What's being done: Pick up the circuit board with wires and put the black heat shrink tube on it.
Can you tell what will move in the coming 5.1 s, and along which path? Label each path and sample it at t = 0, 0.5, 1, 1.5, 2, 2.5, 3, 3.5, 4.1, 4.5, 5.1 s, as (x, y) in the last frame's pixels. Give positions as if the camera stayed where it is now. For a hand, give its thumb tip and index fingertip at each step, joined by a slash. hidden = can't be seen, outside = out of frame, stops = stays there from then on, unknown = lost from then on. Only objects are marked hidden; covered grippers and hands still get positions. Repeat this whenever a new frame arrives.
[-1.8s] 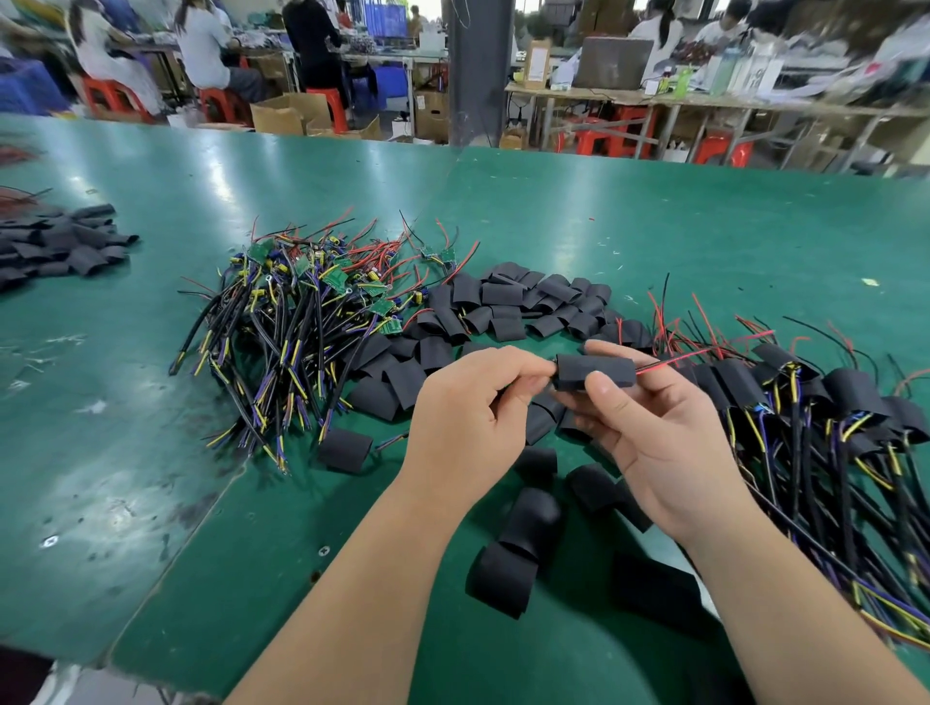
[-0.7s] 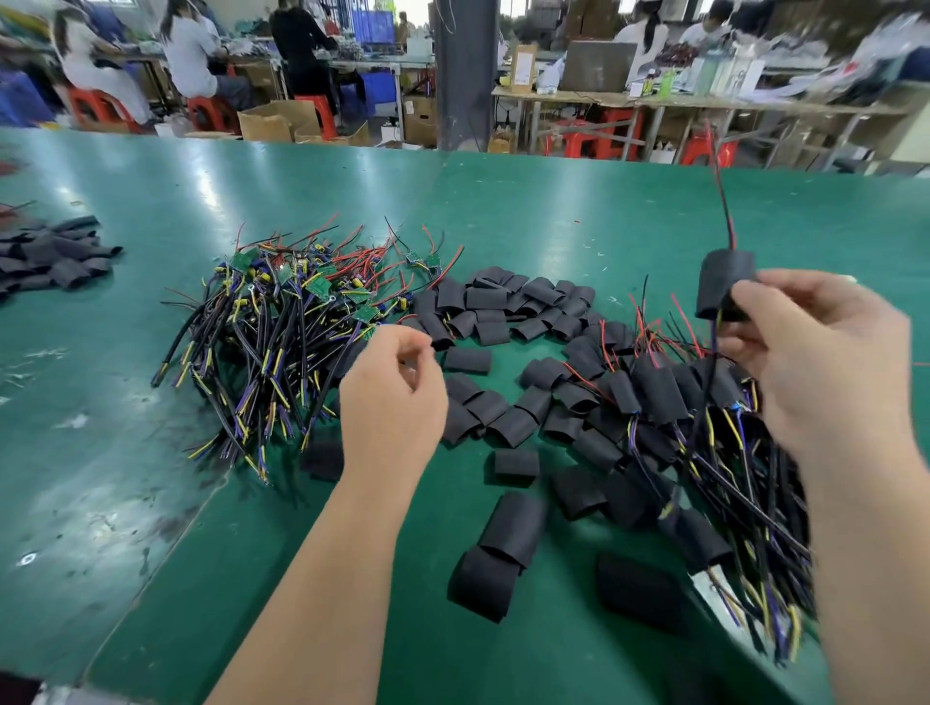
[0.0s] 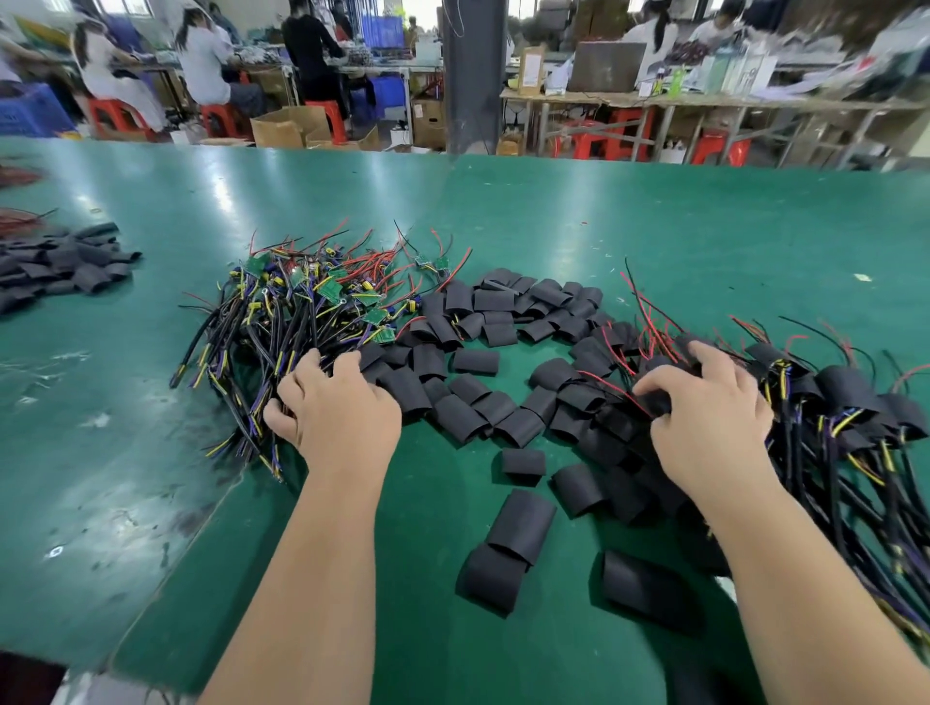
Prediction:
circuit board with wires: hidden hidden hidden hidden hidden hidden hidden (570, 364) (557, 391) (566, 400) (540, 408)
black heat shrink tube: (522, 525) (522, 525) (472, 444) (468, 441) (469, 439) hidden hidden hidden hidden hidden hidden
black heat shrink tube: (493, 577) (493, 577) (423, 542) (430, 546) (430, 546) (447, 513) (444, 490) stops
black heat shrink tube: (647, 587) (683, 615) hidden hidden hidden hidden hidden hidden hidden hidden hidden
left hand: (362, 386)/(353, 352) (721, 678)/(712, 584) (644, 483)/(653, 452) (606, 464)/(597, 457) (598, 487)/(579, 482) (534, 458)/(518, 371) (355, 367)/(333, 379) (482, 381)/(485, 375) (523, 391)/(533, 367) (528, 379)/(533, 381) (516, 397)/(525, 392)
right hand: (673, 419)/(634, 388) (683, 410)/(650, 382) (681, 412)/(649, 380) (683, 413)/(651, 381) (681, 413)/(650, 381) (680, 418)/(646, 385) (620, 414)/(609, 380) (594, 365)/(570, 336) (570, 367)/(583, 399) (577, 367)/(579, 398) (546, 392)/(549, 390)

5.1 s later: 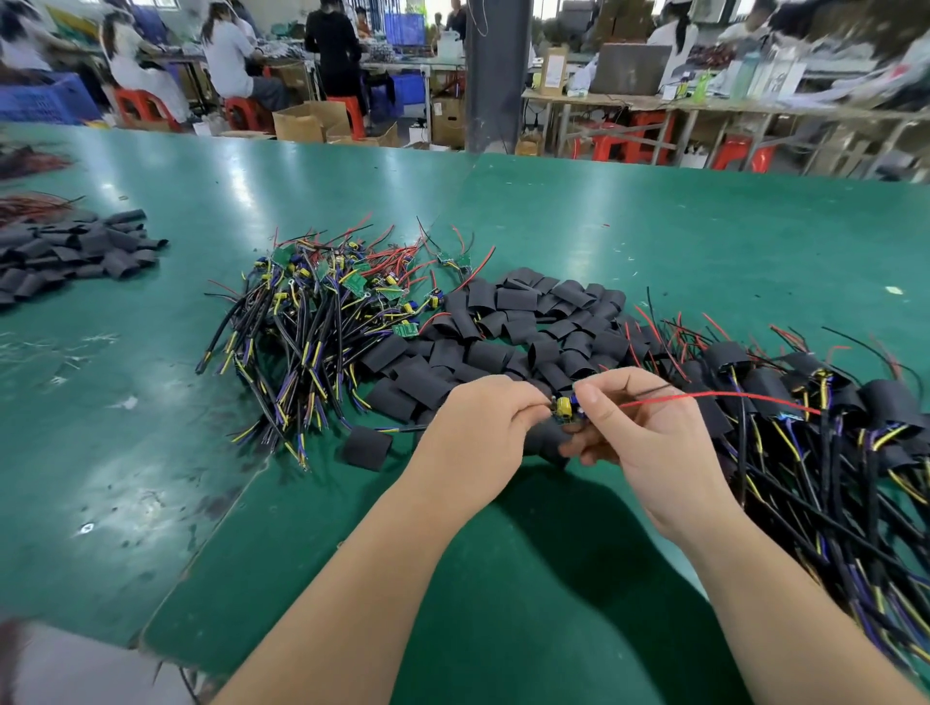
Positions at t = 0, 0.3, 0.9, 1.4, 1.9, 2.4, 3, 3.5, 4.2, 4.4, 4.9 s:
circuit board with wires: (567, 408) (515, 341) (502, 339) (513, 366) (508, 368) (500, 358) (549, 386) (561, 396) hidden hidden hidden
black heat shrink tube: hidden hidden hidden (753, 326) (747, 320) (750, 320) (602, 376) (567, 396) (809, 370) hidden hidden
left hand: (542, 397)/(550, 393) (478, 346)/(481, 348) (462, 348)/(472, 345) (474, 362)/(481, 362) (469, 364)/(479, 366) (462, 358)/(474, 364) (512, 384)/(518, 387) (516, 399)/(520, 394) (402, 378)/(406, 356) (372, 385)/(352, 346) (328, 329)/(330, 311)
right hand: (574, 392)/(577, 391) (500, 404)/(482, 380) (472, 335)/(450, 335) (762, 324)/(746, 327) (762, 321)/(720, 297) (771, 330)/(713, 291) (587, 400)/(597, 353) (542, 422)/(561, 369) (781, 373)/(817, 342) (721, 370)/(731, 330) (618, 397)/(609, 367)

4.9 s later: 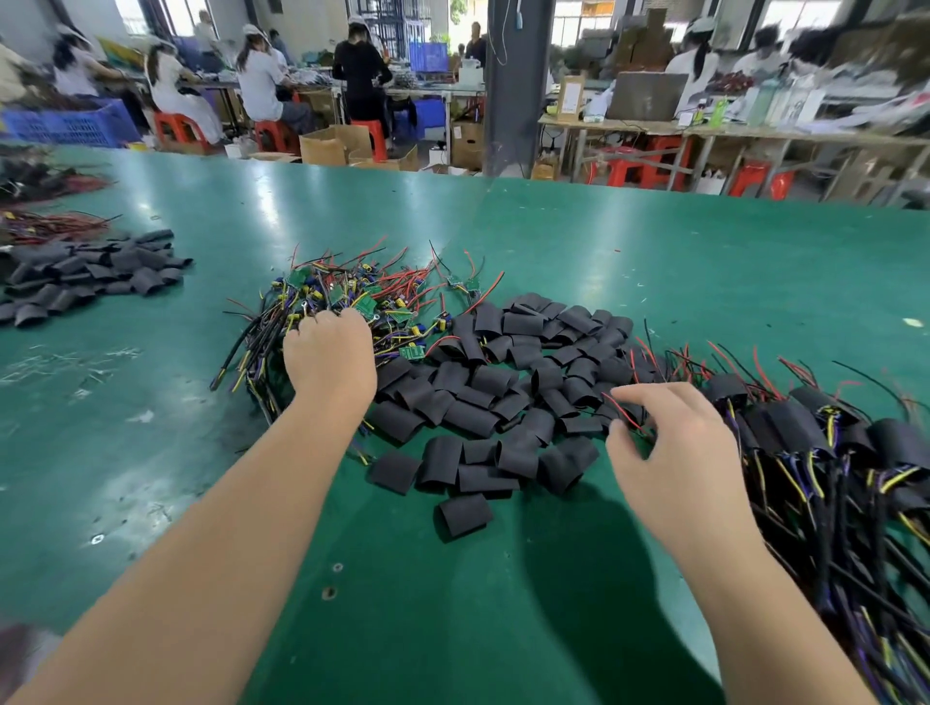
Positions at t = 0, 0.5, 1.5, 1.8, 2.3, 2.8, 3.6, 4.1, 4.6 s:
circuit board with wires: hidden hidden hidden (468, 258) (576, 409) (561, 433) (484, 366) stops
left hand: (336, 350)/(339, 333) (329, 339)/(339, 336) (317, 331)/(296, 301) (393, 322)/(438, 297) (546, 415)/(554, 392) (534, 441)/(524, 459) (443, 374)/(449, 383) stops
right hand: (618, 428)/(610, 397) (607, 429)/(596, 403) (602, 431)/(590, 410) (575, 435)/(560, 413) (597, 403)/(596, 395) (571, 431)/(566, 420) (444, 379)/(442, 382) (518, 365)/(522, 361) (559, 483)/(551, 443)

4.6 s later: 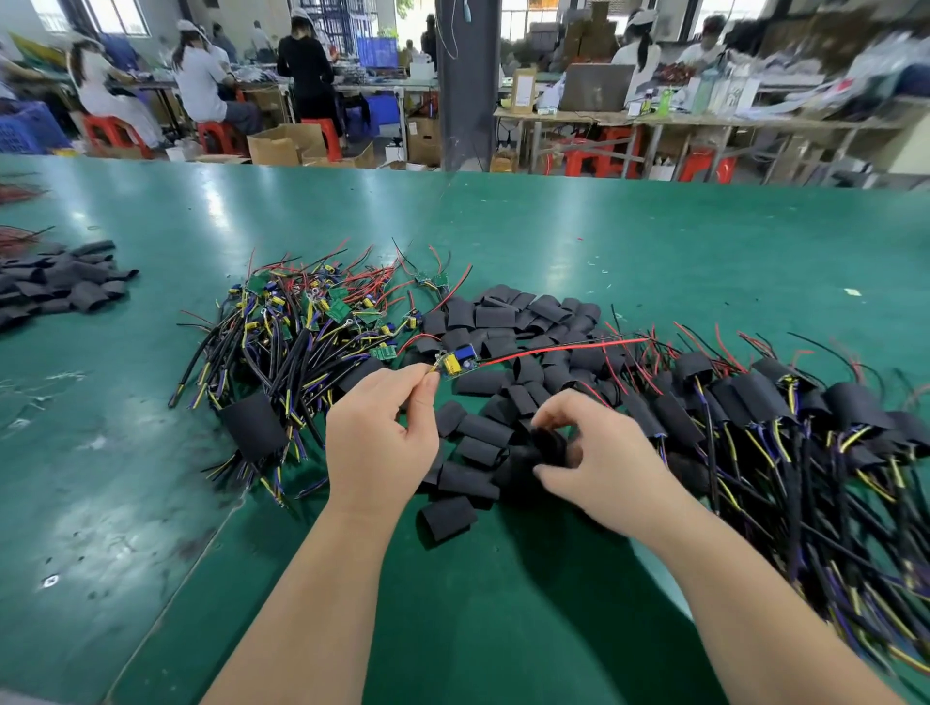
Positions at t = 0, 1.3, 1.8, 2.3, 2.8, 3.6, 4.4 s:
circuit board with wires: (458, 360) (521, 395) (526, 404) (528, 397) (517, 402) (533, 406) hidden
black heat shrink tube: (548, 446) (580, 382) (559, 397) (564, 394) (552, 395) (541, 405) (709, 369)
left hand: (420, 372)/(427, 380) (487, 398)/(489, 409) (499, 405)/(499, 415) (498, 397)/(499, 427) (484, 385)/(485, 435) (493, 392)/(478, 432) (382, 405)/(361, 367)
right hand: (543, 471)/(533, 432) (581, 392)/(574, 357) (561, 399)/(549, 385) (568, 385)/(555, 390) (557, 393)/(544, 369) (537, 407)/(519, 391) (705, 377)/(707, 352)

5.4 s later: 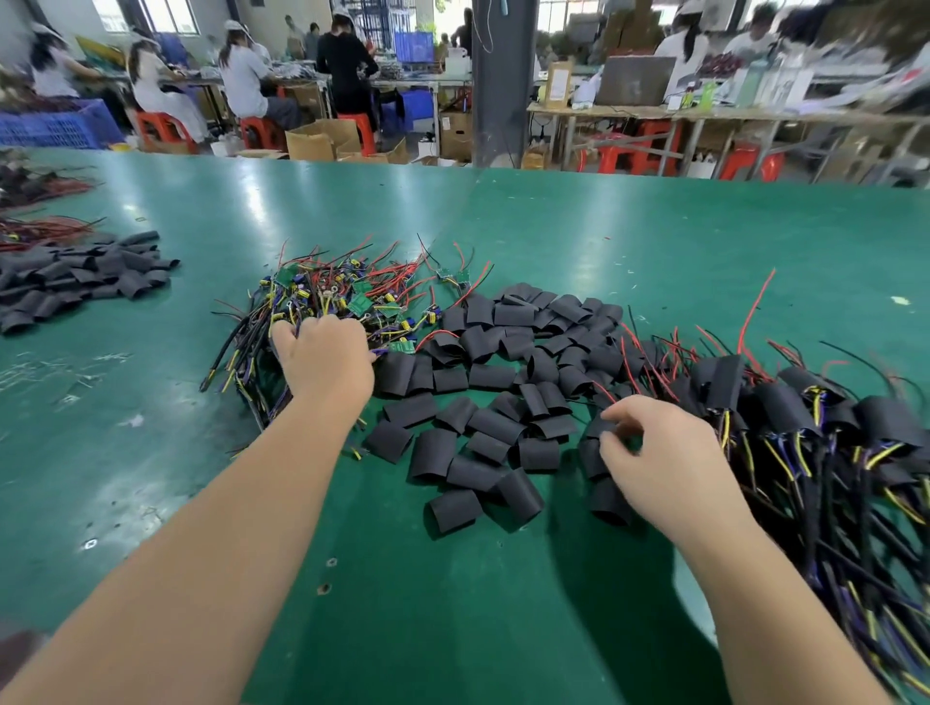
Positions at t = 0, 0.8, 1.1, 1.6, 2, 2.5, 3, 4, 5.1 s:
circuit board with wires: hidden (558, 399) (554, 413) (522, 375) (516, 373) (520, 384) (523, 399) (504, 419) (513, 435)
black heat shrink tube: hidden hidden hidden hidden hidden (629, 358) (687, 416) (646, 387) (651, 397)
left hand: (365, 346)/(359, 352) (530, 409)/(523, 427) (529, 425)/(527, 421) (489, 395)/(499, 400) (483, 391)/(496, 395) (458, 413)/(486, 407) (478, 412)/(490, 423) (529, 411)/(558, 410) (516, 454)/(505, 441)
right hand: (609, 430)/(598, 416) (577, 400)/(578, 387) (567, 405)/(564, 399) (508, 386)/(497, 363) (501, 379)/(492, 376) (620, 350)/(612, 330) (641, 381)/(654, 382) (669, 355)/(619, 360) (627, 392)/(661, 357)

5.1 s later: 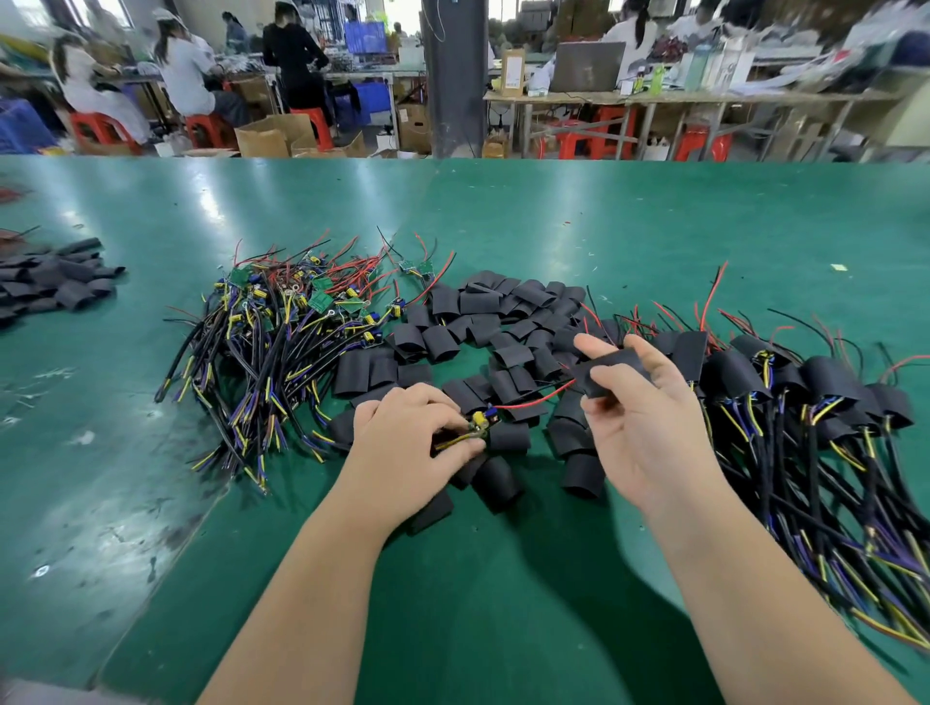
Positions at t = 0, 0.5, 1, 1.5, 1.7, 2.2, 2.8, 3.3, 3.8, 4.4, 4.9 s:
circuit board with wires: (482, 420) (496, 380) (511, 382) (508, 386) (510, 391) (498, 394) (491, 389) (501, 402) (515, 390) hidden hidden
black heat shrink tube: (612, 372) (615, 358) (564, 366) (556, 371) (554, 375) (539, 384) (541, 388) (532, 401) (517, 389) (718, 351) (704, 352)
left hand: (486, 438)/(475, 427) (470, 391)/(489, 391) (480, 388)/(501, 398) (479, 394)/(500, 400) (480, 395)/(501, 406) (468, 392)/(488, 406) (464, 387)/(481, 400) (480, 404)/(499, 421) (485, 404)/(491, 356) (387, 385)/(376, 346) (275, 345)/(266, 347)
right hand: (589, 369)/(619, 333) (614, 338)/(607, 316) (560, 371)/(554, 347) (558, 366)/(543, 361) (559, 361)/(547, 375) (536, 392)/(529, 365) (529, 408)/(528, 370) (513, 419)/(513, 385) (500, 401)/(530, 337) (699, 339)/(704, 310) (602, 376)/(588, 369)

